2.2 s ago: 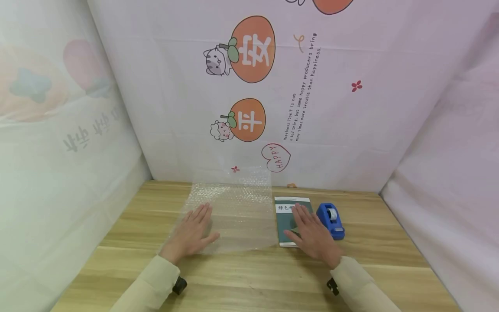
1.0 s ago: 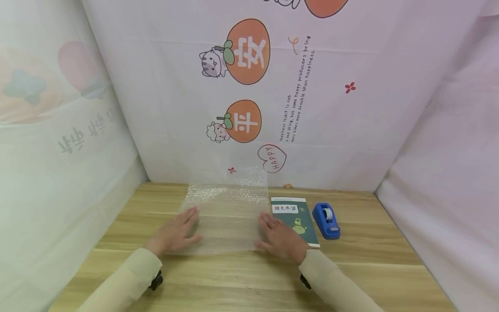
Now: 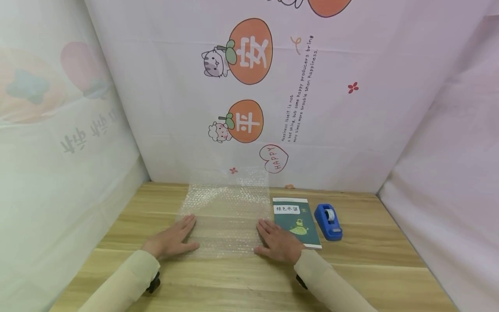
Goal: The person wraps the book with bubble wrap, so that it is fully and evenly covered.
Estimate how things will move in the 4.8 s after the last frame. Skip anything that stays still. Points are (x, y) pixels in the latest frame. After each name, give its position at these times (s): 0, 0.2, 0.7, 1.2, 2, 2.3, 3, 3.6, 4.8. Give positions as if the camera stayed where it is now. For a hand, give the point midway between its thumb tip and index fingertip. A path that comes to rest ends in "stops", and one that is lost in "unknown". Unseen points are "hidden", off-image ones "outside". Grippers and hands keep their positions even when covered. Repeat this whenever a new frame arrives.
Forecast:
left hand: (202, 231) (202, 231) (203, 231) (206, 232) (213, 233) (215, 234) (213, 230) (208, 222) (203, 228)
right hand: (261, 237) (261, 236) (259, 232) (255, 233) (249, 233) (250, 234) (254, 234) (258, 234) (253, 232)

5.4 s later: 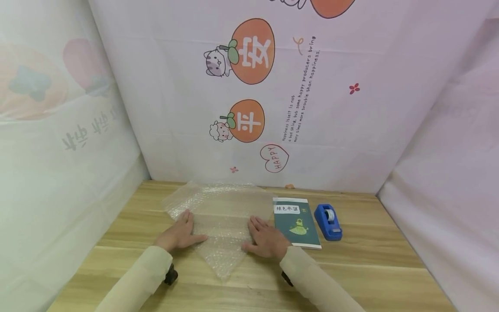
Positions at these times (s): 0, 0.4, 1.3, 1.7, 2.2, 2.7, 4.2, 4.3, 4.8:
left hand: (203, 225) (203, 223) (211, 220) (233, 221) (262, 220) (275, 226) (283, 230) (284, 231) (289, 236)
right hand: (250, 233) (250, 231) (259, 227) (278, 227) (303, 222) (317, 227) (318, 235) stops

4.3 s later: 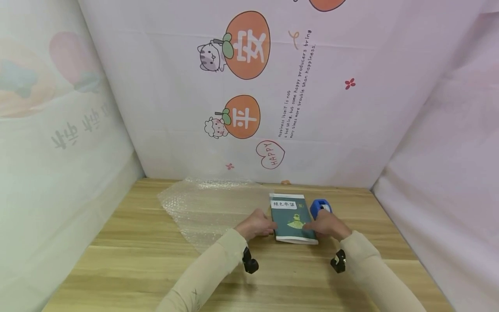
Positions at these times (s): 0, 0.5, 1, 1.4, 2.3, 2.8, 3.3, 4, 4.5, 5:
green book: (292, 218) (293, 219) (293, 218) (292, 216) (297, 213) (292, 206) (273, 202) (236, 201) (225, 200) (222, 202)
left hand: (280, 228) (285, 232) (285, 226) (283, 226) (284, 224) (279, 219) (260, 216) (223, 214) (212, 215) (209, 215)
right hand: (314, 231) (315, 232) (315, 233) (315, 233) (319, 228) (315, 218) (295, 216) (259, 212) (247, 211) (243, 212)

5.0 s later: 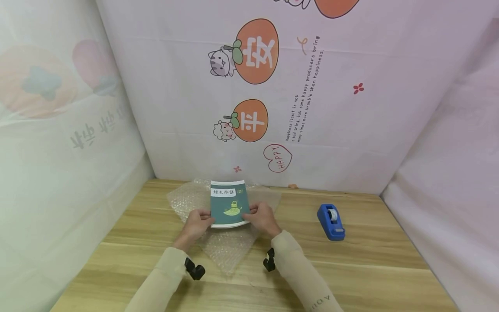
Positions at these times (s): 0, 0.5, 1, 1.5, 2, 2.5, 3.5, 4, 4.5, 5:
clear bubble wrap sheet: (225, 231) (225, 231) (225, 231) (225, 231) (225, 231) (226, 233) (237, 236) (248, 239) (257, 241) (261, 242)
green book: (229, 204) (229, 206) (228, 207) (229, 207) (229, 207) (229, 207) (239, 211) (251, 213) (259, 214) (263, 215)
right hand: (250, 214) (249, 215) (249, 217) (253, 215) (257, 214) (255, 223) (266, 230) (278, 234) (286, 237) unknown

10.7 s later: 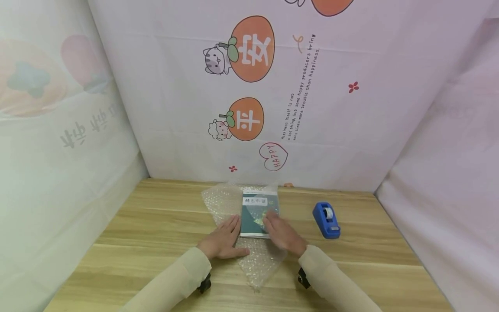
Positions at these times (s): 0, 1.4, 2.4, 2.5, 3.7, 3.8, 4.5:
right hand: (270, 217) (265, 228) (266, 226) (266, 227) (274, 235) unknown

